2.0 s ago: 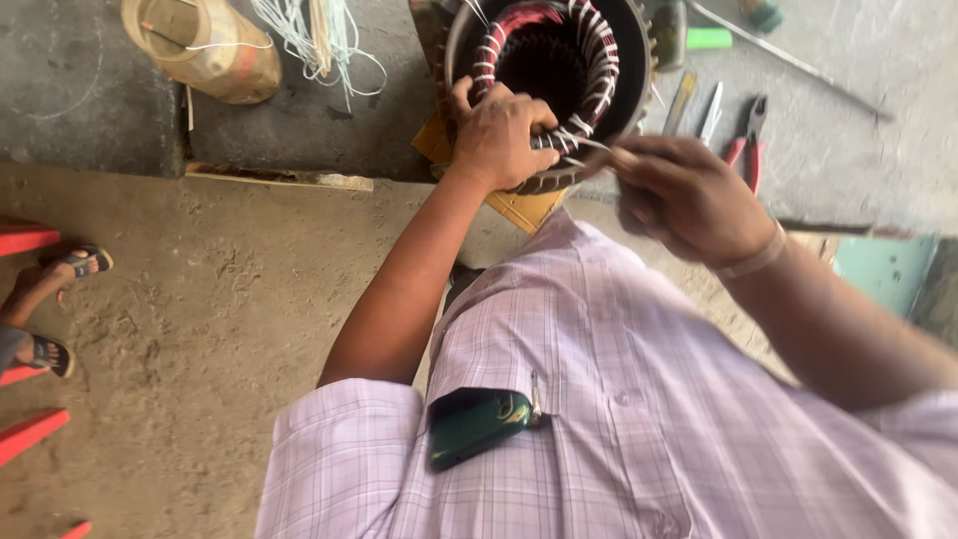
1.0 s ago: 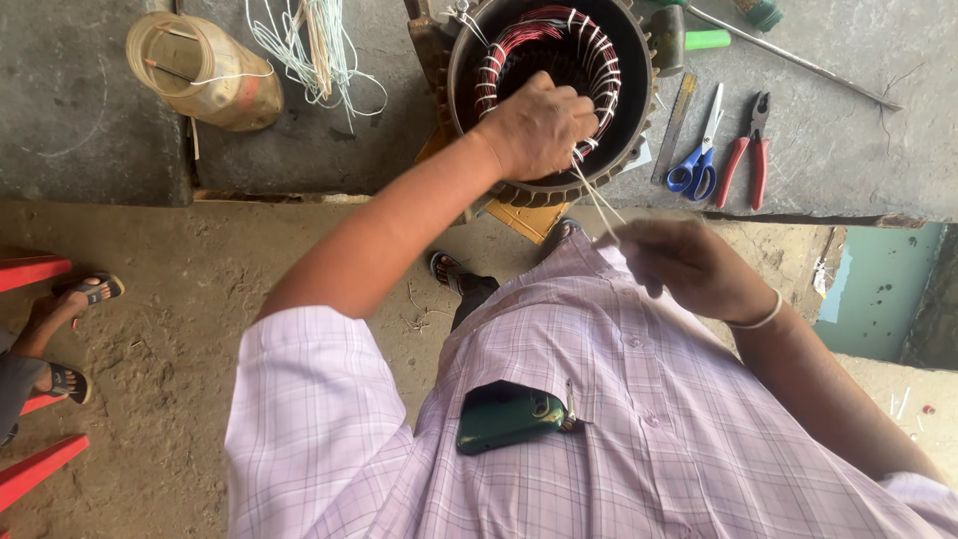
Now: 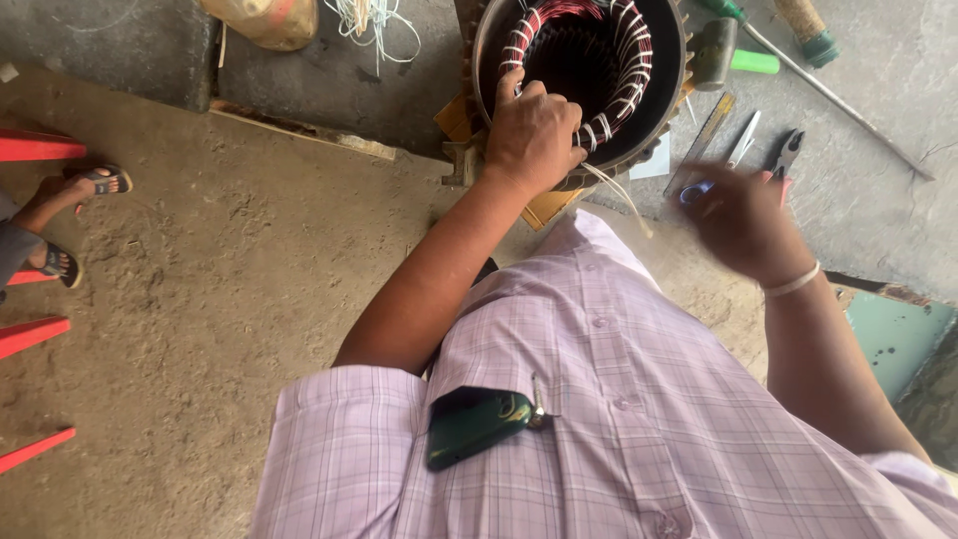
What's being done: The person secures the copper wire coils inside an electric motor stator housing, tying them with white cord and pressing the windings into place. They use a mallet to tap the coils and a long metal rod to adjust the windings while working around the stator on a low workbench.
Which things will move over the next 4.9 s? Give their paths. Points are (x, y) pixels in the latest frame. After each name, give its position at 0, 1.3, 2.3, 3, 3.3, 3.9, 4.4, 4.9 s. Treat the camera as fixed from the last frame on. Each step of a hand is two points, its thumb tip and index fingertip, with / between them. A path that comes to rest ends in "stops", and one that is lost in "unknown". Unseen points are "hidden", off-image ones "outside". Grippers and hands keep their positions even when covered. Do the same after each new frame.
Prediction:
green-handled mallet: (723, 55) (723, 55) (723, 55) (723, 55) (723, 55) (786, 88) (619, 206) (688, 118)
white tying cord: (614, 186) (634, 178) (632, 146) (578, 153) (583, 181) (621, 192) (649, 171) (641, 184)
left hand: (585, 150)/(567, 132) (634, 160)/(611, 141) (600, 149)/(586, 140) (543, 107)/(547, 109) (546, 115)/(543, 121) (576, 115)/(566, 126) (628, 98)/(614, 113) (611, 94)/(600, 107)
right hand: (676, 197)/(675, 185) (654, 163)/(663, 138) (698, 146)/(661, 149) (627, 204)/(612, 190) (728, 127)/(746, 92) (775, 144)/(770, 136) (681, 272)/(675, 244) (702, 186)/(709, 187)

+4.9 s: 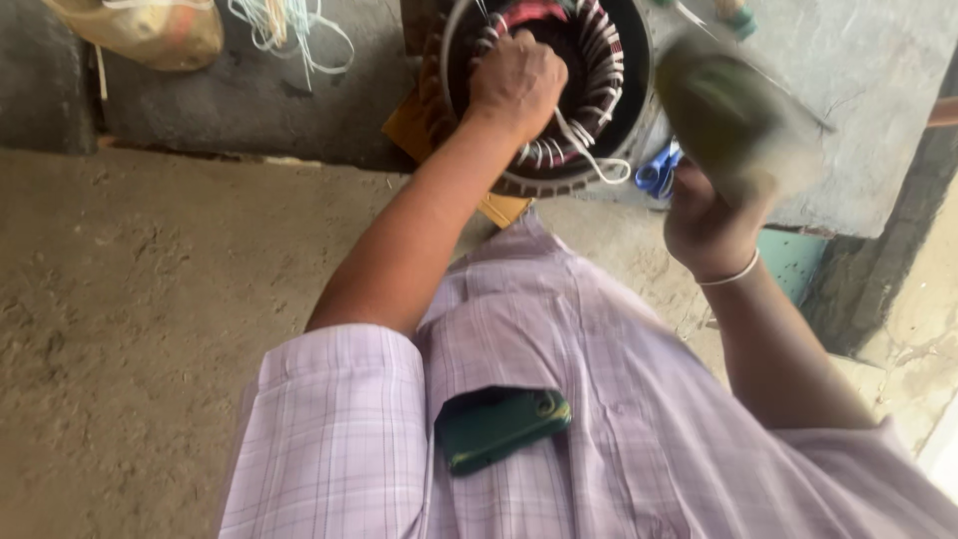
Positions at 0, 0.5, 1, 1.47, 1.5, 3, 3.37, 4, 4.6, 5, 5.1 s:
green-handled mallet: (724, 120) (754, 80) (597, 91) (545, 69) (532, 34) (546, 108) (578, 77) (700, 49) (698, 190) (597, 130) (668, 86)
white tying cord: (587, 154) (569, 144) (603, 182) (634, 208) (635, 203) (614, 245) (620, 231) (617, 219) (589, 194) (556, 168) (554, 166)
left hand: (546, 68)/(536, 82) (567, 167)/(566, 171) (597, 228)/(613, 218) (605, 258)/(637, 231) (608, 258)/(641, 230) (589, 277)/(626, 253) (584, 273)/(624, 246) (589, 260)/(623, 225) (569, 236)/(602, 212) (547, 207)/(570, 193) (541, 211)/(560, 200)
right hand: (660, 155)/(663, 154) (692, 136)/(686, 122) (665, 149)/(672, 154) (635, 134)/(657, 146) (634, 113)/(645, 118) (593, 174)/(638, 191) (624, 149)/(657, 161) (667, 145)/(664, 173) (645, 198)/(634, 186) (613, 159)/(625, 148) (645, 132)/(650, 120)

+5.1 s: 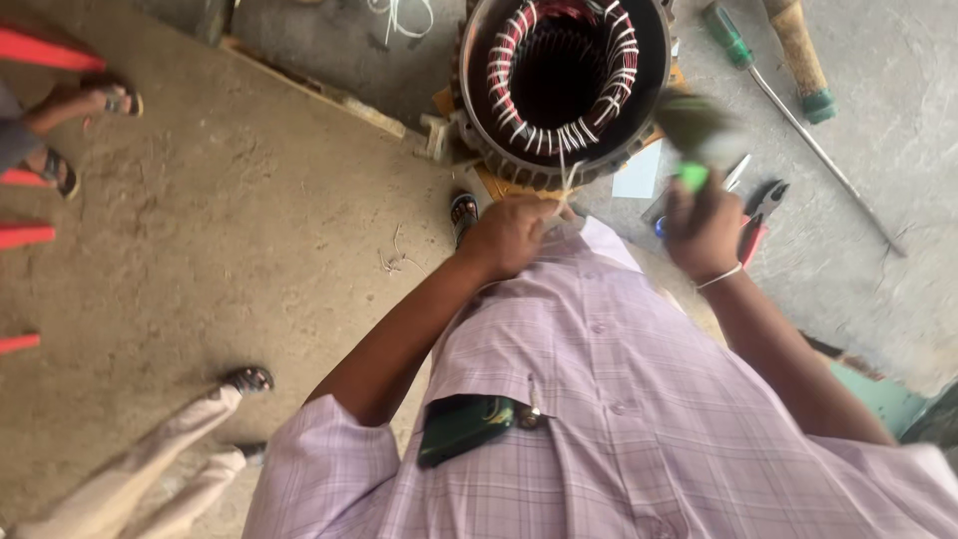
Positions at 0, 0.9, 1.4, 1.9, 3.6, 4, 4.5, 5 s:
white tying cord: (567, 180) (620, 190) (637, 222) (644, 217) (607, 103) (603, 179) (587, 167) (606, 155)
left hand: (541, 217)/(564, 215) (649, 278)/(647, 260) (581, 123)/(596, 134) (594, 123)/(605, 119) (683, 45)/outside (716, 101)/(764, 57) (580, 117)/(599, 125) (619, 118)/(625, 114)
right hand: (673, 181)/(685, 173) (573, 164)/(572, 148) (576, 182)/(581, 172) (586, 176)/(593, 171) (611, 141)/(615, 124) (605, 159)/(609, 153) (603, 163)/(604, 165) (602, 171)/(598, 156)

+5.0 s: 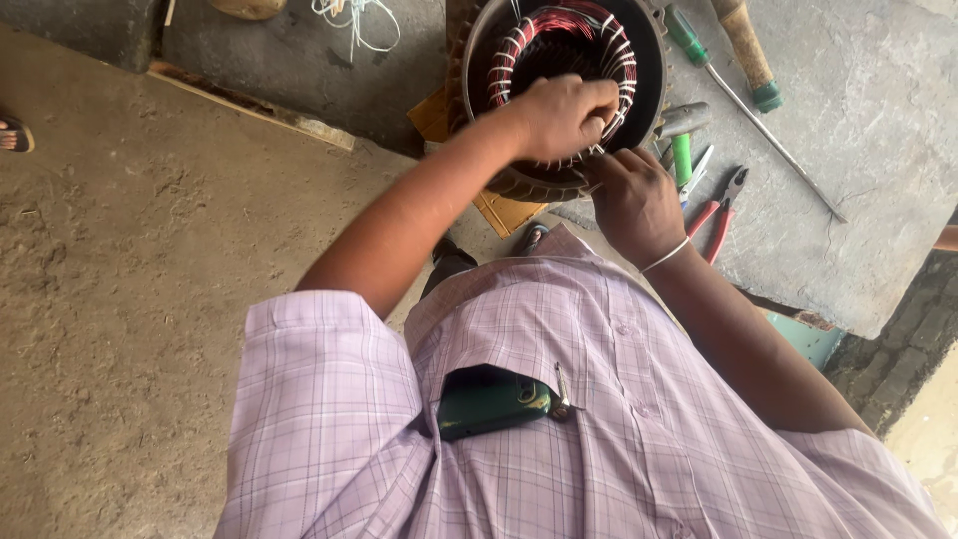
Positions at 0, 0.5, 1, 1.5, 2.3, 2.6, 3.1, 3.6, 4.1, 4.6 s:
green-handled mallet: (681, 129) (681, 129) (681, 129) (681, 129) (706, 189) (736, 290) (625, 159) (795, 154) (845, 76) (612, 102)
white tying cord: (590, 159) (589, 81) (607, 117) (628, 149) (592, 162) (613, 158) (598, 120) (596, 170) (615, 180) (623, 197)
left hand: (596, 122)/(601, 117) (605, 17)/(581, 23) unknown
right hand: (591, 176)/(586, 162) (587, 189)/(573, 154) (583, 144)/(590, 127) (699, 180)/(679, 179) (695, 207)/(703, 188) (630, 221)/(631, 214) (628, 201)/(636, 196) (767, 203)/(746, 204) (712, 144)/(714, 127) (621, 138)/(651, 136)

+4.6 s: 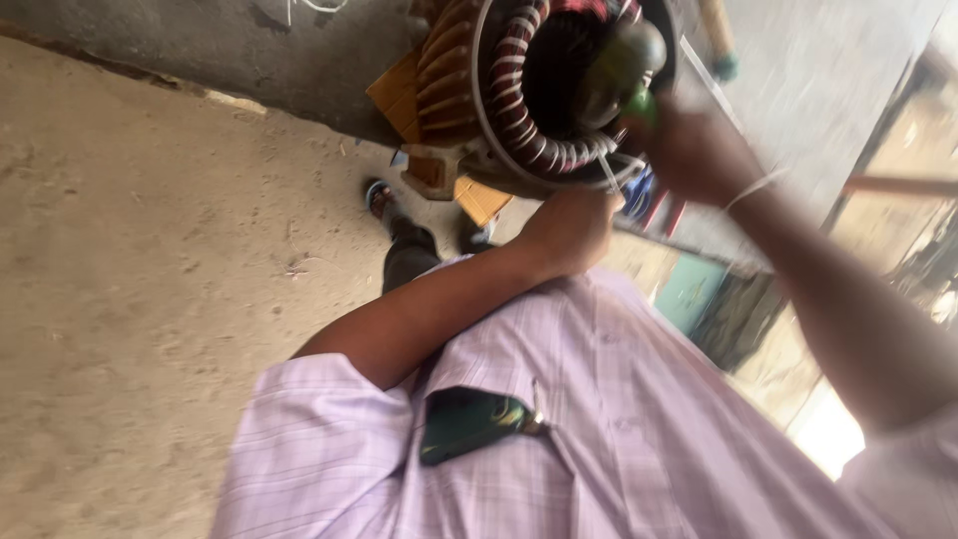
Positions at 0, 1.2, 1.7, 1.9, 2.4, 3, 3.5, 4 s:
green-handled mallet: (620, 81) (656, 143) (655, 73) (655, 97) (735, 121) stops
white tying cord: (609, 174) (581, 158) (592, 135) (577, 151) (568, 139) (634, 159) (650, 188) (652, 192)
left hand: (603, 219)/(607, 214) (583, 196)/(592, 184) (569, 106)/(565, 114) (532, 166)/(530, 172) (543, 120)/(533, 129) (675, 236)/(655, 212) (547, 96)/(549, 94) (557, 90)/(557, 90)
right hand: (625, 120)/(652, 116) (659, 161)/(653, 138) (633, 99)/(647, 96) (641, 96)/(653, 82) (559, 114)/(549, 95) (590, 133)/(599, 120) (588, 175)/(597, 156) (591, 178)/(597, 159)

